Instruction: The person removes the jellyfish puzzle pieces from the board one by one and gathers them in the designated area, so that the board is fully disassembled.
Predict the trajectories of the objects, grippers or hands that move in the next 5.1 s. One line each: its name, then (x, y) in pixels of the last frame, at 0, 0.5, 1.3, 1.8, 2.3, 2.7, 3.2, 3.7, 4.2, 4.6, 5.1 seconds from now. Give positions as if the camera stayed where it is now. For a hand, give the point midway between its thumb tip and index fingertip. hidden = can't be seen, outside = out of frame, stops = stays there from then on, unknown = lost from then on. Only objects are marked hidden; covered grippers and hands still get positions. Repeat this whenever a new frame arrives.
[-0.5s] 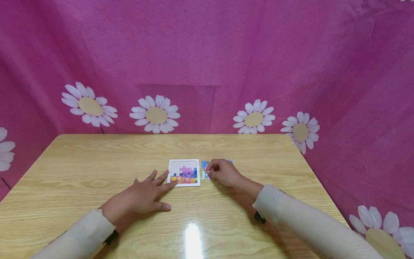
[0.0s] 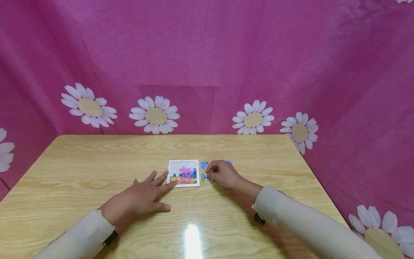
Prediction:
pink and purple puzzle piece: (185, 172) (185, 172) (185, 172) (184, 172) (184, 172) (183, 171) (183, 171) (183, 171) (189, 171) (198, 170) (209, 170)
right hand: (210, 173) (207, 170) (190, 172) (189, 171) (189, 171) (189, 170) (187, 168) (187, 167) (193, 166) (200, 166) (212, 166)

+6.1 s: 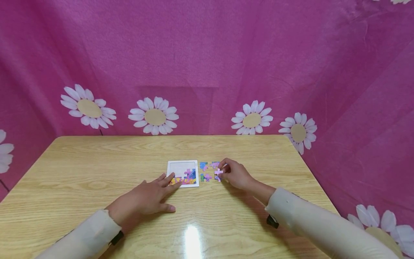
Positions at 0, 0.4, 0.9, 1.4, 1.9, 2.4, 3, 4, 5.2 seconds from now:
right hand: (221, 171) (221, 172) (221, 172) (221, 171) (218, 169) (206, 168) (196, 172) (196, 172) (193, 169)

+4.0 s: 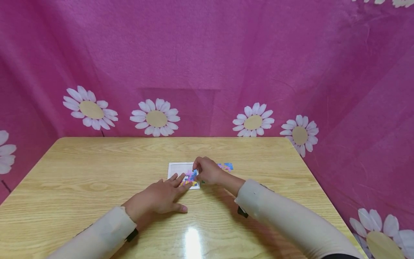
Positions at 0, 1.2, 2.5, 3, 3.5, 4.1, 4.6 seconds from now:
blue and pink puzzle piece: (193, 175) (191, 173) (210, 173) (219, 172) (229, 176) (231, 178) (231, 178)
right hand: (197, 174) (194, 170) (212, 169) (221, 170) (229, 173) stops

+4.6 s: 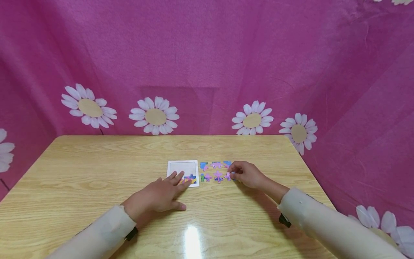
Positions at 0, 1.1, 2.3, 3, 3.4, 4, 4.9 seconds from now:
left hand: (193, 191) (192, 191) (176, 196) stops
right hand: (231, 173) (231, 172) (217, 167) (193, 172) (183, 175) (180, 179) (180, 178)

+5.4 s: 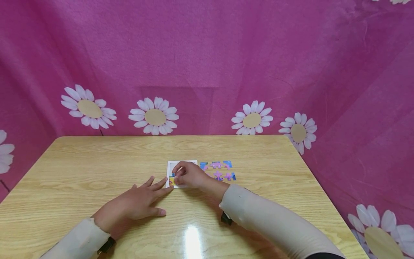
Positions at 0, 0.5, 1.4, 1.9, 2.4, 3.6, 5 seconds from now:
yellow corner puzzle piece with blue tab: (173, 180) (173, 180) (180, 178) (192, 179) (204, 182) (206, 193) (206, 194)
right hand: (178, 176) (178, 176) (184, 173) (195, 174) (208, 177) (210, 187) (190, 180)

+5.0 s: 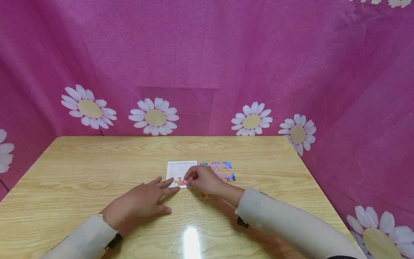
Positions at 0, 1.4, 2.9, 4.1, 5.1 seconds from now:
orange and pink puzzle piece: (182, 181) (181, 181) (187, 180) (216, 189) (220, 194)
right hand: (190, 180) (189, 179) (193, 176) (222, 183) (225, 189)

